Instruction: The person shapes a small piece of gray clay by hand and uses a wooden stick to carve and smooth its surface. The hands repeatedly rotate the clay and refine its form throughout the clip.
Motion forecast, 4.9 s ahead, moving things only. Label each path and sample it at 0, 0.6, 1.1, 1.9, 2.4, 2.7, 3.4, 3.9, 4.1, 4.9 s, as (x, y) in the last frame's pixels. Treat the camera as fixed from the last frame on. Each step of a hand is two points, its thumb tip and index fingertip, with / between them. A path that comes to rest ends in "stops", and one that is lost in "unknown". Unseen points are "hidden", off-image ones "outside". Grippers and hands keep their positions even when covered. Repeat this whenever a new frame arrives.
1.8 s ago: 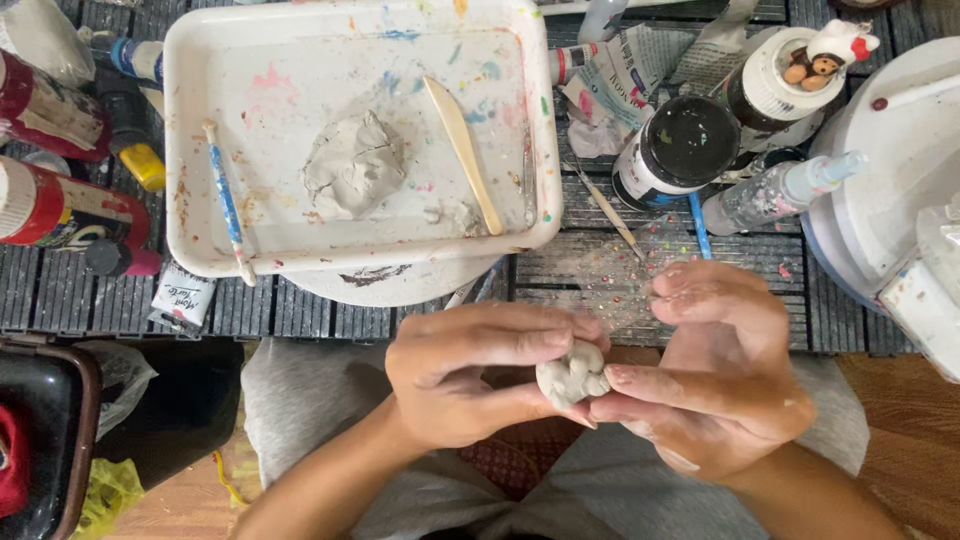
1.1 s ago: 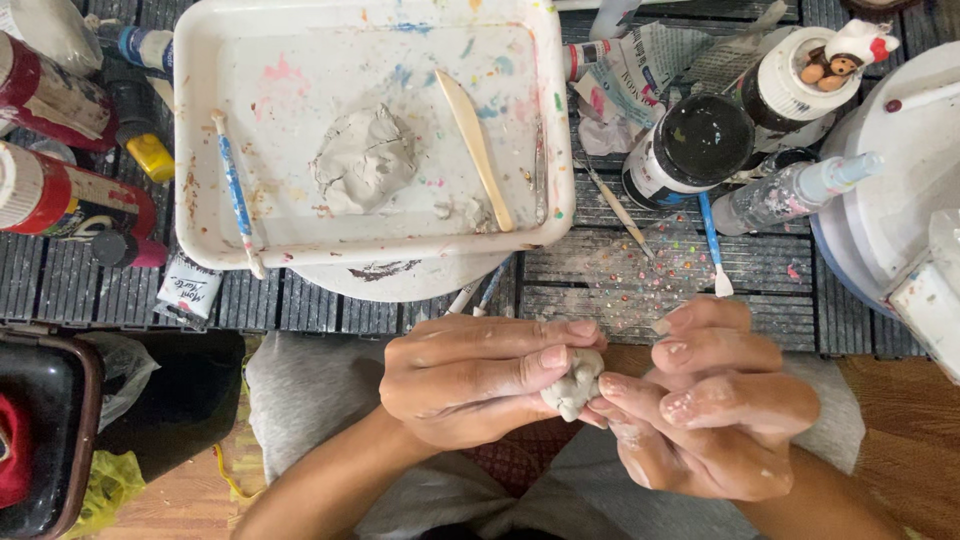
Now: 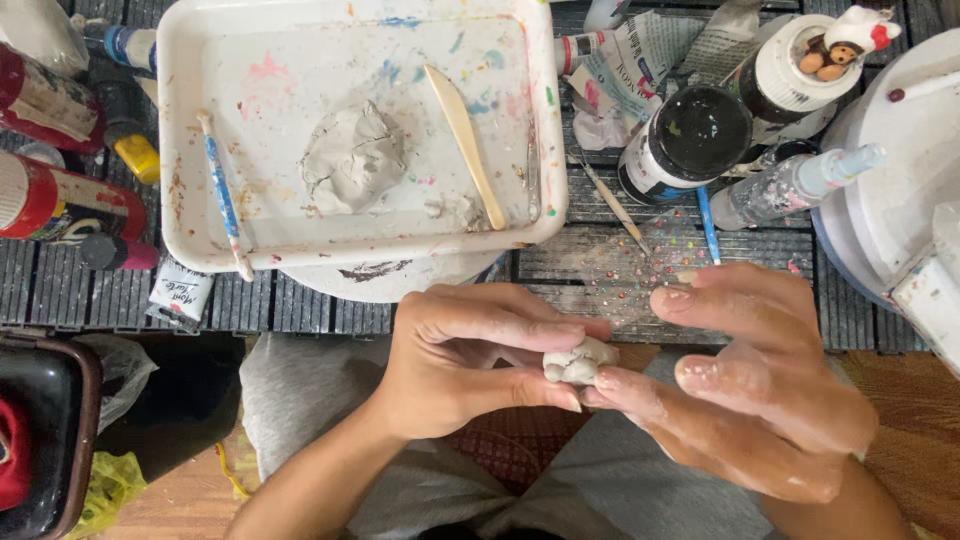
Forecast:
small gray clay figure: (579, 363) outside outside outside outside outside (733, 514) (662, 450) (626, 409) (562, 323)
small scrap of gray clay: (466, 212) (466, 212) (773, 443) (838, 497) (782, 450) (735, 374) hidden hidden hidden hidden
left hand: (563, 405)/(569, 351) outside outside outside outside outside/(814, 523) outside/(753, 492) (665, 478)/(684, 416) (636, 434)/(637, 374) (584, 348)/(579, 325)
right hand: (581, 394)/(607, 393) outside outside outside outside (819, 470)/(807, 444) (728, 419)/(722, 405) (669, 371)/(665, 358) (635, 346)/(631, 333) (576, 296)/(570, 285)

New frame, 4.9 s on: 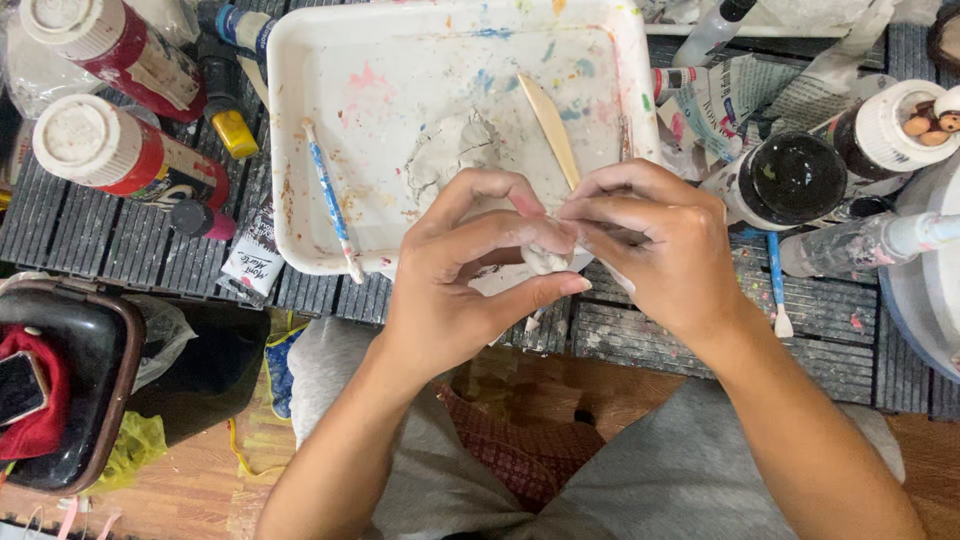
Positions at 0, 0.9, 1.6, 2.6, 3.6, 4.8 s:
small gray clay figure: (547, 252) (602, 335) (688, 430) (520, 186) (525, 226) (647, 317)
small scrap of gray clay: hidden (616, 235) (616, 235) (563, 170) hidden (713, 278)
paint-stained white tray: (462, 132) (516, 200) (595, 208) stops
left hand: (576, 284)/(572, 241) (629, 385)/(621, 311) (703, 481)/(706, 404) (511, 213)/(529, 155) (484, 217)/(530, 205) (606, 317)/(635, 285)
right hand: (574, 227)/(568, 207) (649, 356)/(651, 327) (717, 459)/(747, 448) (585, 153)/(588, 136) (545, 204)/(522, 170) (633, 366)/(682, 337)

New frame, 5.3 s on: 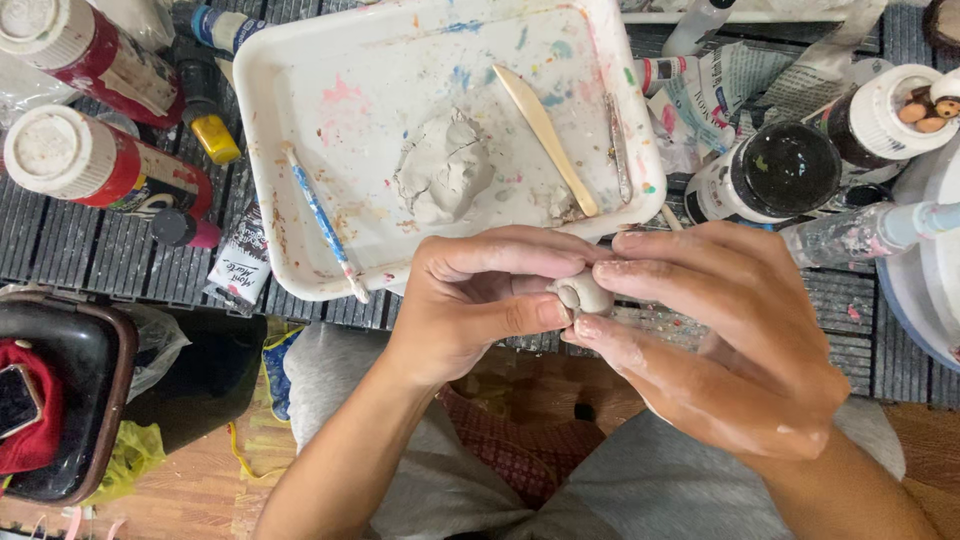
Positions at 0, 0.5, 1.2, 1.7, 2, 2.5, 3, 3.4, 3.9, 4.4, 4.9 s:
small gray clay figure: (582, 294) (582, 260) (772, 485) (767, 435) (608, 295) (704, 357) (761, 485) (738, 495) (713, 466) (679, 414) (649, 398)
wooden sculpting knife: (546, 138) (546, 138) (546, 138) (546, 138) (664, 226) (787, 210) outside outside outside outside (865, 539)
left hand: (556, 311)/(567, 276) (573, 311)/(569, 227) (782, 536)/(812, 532) (758, 471)/(763, 421) (589, 300)/(608, 263) (714, 395)/(709, 305) (748, 522)/(775, 445) (729, 538)/(740, 474) (708, 504)/(715, 429) (672, 453)/(675, 392) (642, 436)/(624, 387)
right hand: (584, 347)/(606, 338) (595, 296)/(621, 247) (765, 467)/(813, 442) (747, 449)/(800, 414) (663, 244)/(686, 204) (786, 191)/(769, 158) (885, 523)/(847, 467) outside (793, 529)/(795, 491) (822, 515)/(812, 475) (727, 461)/(727, 433)

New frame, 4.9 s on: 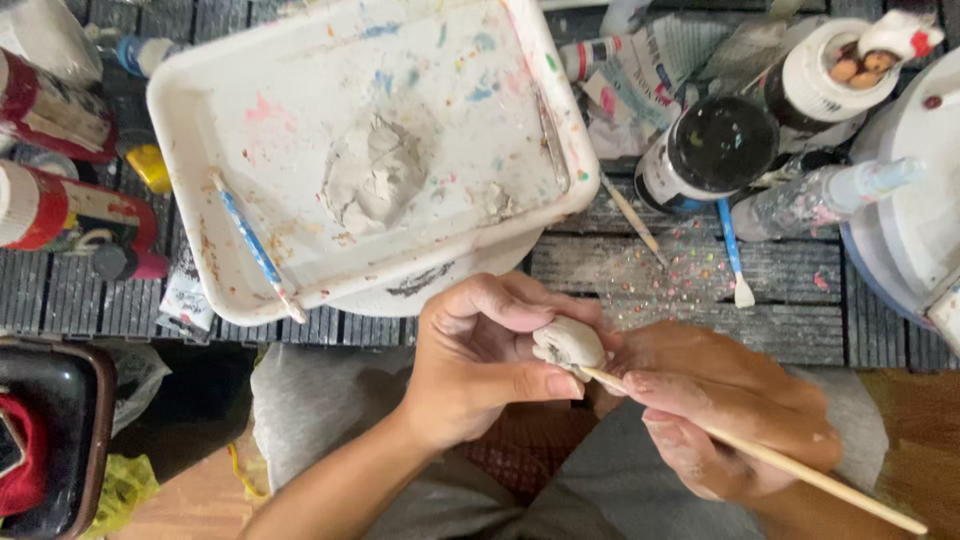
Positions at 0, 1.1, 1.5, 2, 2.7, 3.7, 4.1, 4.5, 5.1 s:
small gray clay figure: (569, 345) (570, 372) (550, 371) (544, 337) (557, 359) (566, 397) (578, 404) (570, 400) (544, 374)
wooden sculpting knife: (750, 449) (740, 340) (723, 310) (704, 408) (682, 436) (693, 480) (700, 486) (759, 463) (681, 408)
left hand: (567, 385)/(539, 335) (553, 402)/(566, 359) (541, 397)/(557, 351) (539, 367)/(553, 308) (548, 384)/(553, 342) (570, 430)/(563, 381) (579, 437)/(576, 384) (568, 431)/(562, 388) (541, 417)/(539, 374)
right hand: (653, 401)/(649, 372) (650, 367)/(631, 356) (631, 371)/(615, 365) (610, 406)/(614, 345) (591, 426)/(599, 370) (623, 476)/(632, 437) (617, 480)/(635, 448) (691, 466)/(696, 426) (621, 415)/(627, 377)

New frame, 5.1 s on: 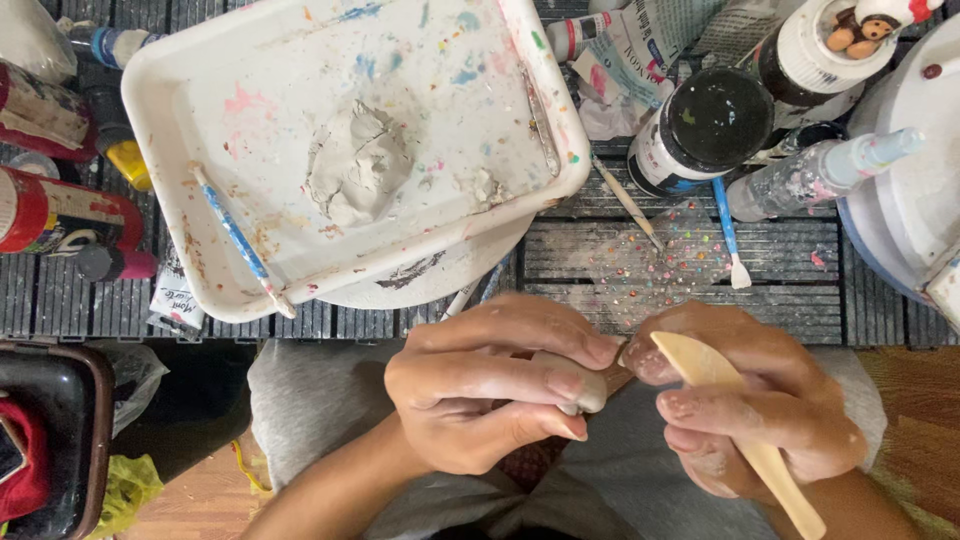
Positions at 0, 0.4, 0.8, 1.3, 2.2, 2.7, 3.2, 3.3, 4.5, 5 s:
small gray clay figure: (574, 386) (559, 342) (537, 329) (521, 333) (489, 311) (455, 298) (430, 276) (432, 282) (472, 239) (449, 238)
wooden sculpting knife: (741, 428) (677, 379) (656, 362) (628, 362) (598, 324) (563, 318) (572, 301) (569, 308) (609, 231) (583, 275)
left hand: (573, 433)/(570, 387) (549, 382)/(538, 318) (523, 350)/(516, 303) (528, 342)/(510, 295) (512, 342)/(485, 280) (467, 324)/(446, 267) (440, 312)/(422, 275) (442, 323)/(423, 292) (473, 290)/(469, 204) (462, 262)/(406, 189)
right hand: (664, 430)/(670, 388) (589, 388)/(623, 355) (553, 409)/(593, 337) (522, 371)/(566, 334) (516, 324)/(540, 291) (492, 322)/(508, 284) (483, 351)/(527, 265) (475, 347)/(518, 264) (530, 258)/(559, 164) (499, 268)/(523, 221)

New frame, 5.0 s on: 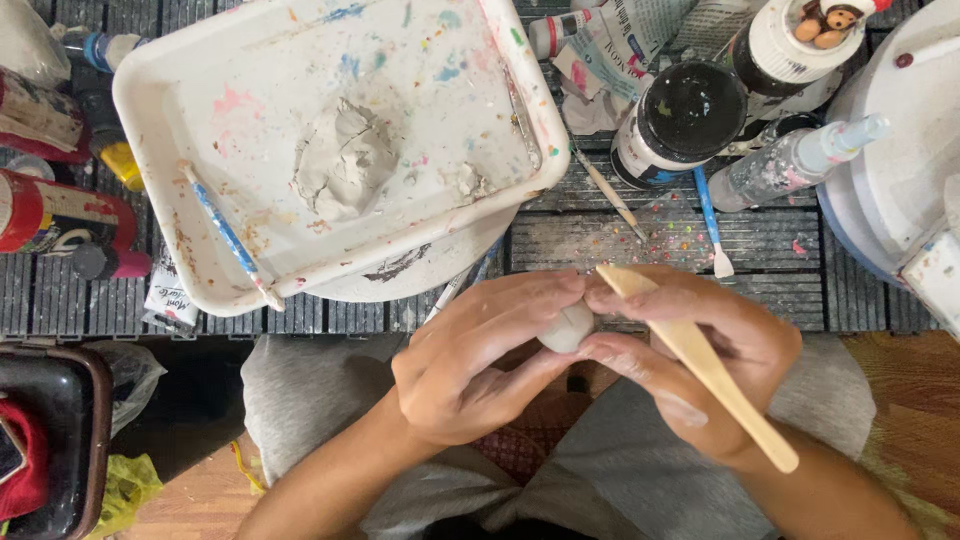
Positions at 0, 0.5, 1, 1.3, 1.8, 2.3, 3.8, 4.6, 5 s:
small gray clay figure: (566, 327) (567, 320) (561, 330) (553, 330) (534, 316) (511, 312) (463, 250) stops
wooden sculpting knife: (698, 363) (702, 348) (667, 314) (665, 320) (656, 317) (633, 315) (599, 270) (583, 284) (574, 260)
left hand: (585, 354)/(546, 297) (578, 356)/(552, 299) (549, 378)/(562, 298) (544, 377)/(551, 310) (534, 372)/(546, 282) (516, 358)/(529, 282) (450, 280)/(475, 233) (438, 289)/(470, 236) (431, 319)/(478, 214)
right hand: (602, 346)/(633, 307) (607, 341)/(639, 298) (607, 353)/(602, 265) (590, 351)/(595, 273) (572, 334)/(584, 268) (548, 332)/(557, 270) (525, 279)/(535, 199) (504, 286)/(533, 208) (494, 293)/(522, 181)

